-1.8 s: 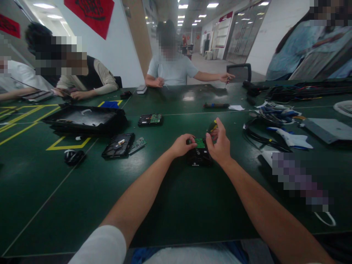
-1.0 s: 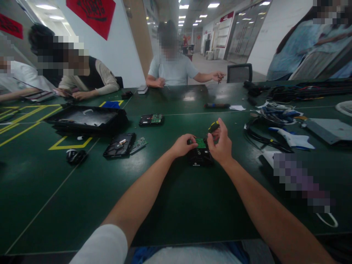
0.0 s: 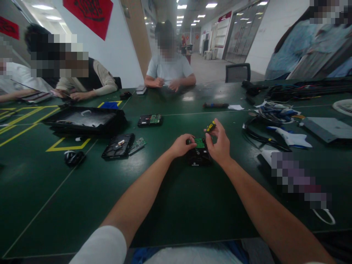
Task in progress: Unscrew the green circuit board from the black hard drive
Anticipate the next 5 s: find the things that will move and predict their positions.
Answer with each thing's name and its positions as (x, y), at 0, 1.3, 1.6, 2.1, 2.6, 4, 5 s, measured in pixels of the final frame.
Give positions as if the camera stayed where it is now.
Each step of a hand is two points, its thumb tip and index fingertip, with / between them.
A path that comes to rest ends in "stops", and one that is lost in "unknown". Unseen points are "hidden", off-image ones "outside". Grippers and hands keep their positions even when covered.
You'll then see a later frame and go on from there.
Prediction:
right hand: (207, 135)/(215, 119) (208, 134)/(217, 119) (208, 134)/(216, 119) (217, 126)/(214, 120) (216, 124)/(214, 125) (214, 125)/(208, 124) (217, 125)/(210, 125)

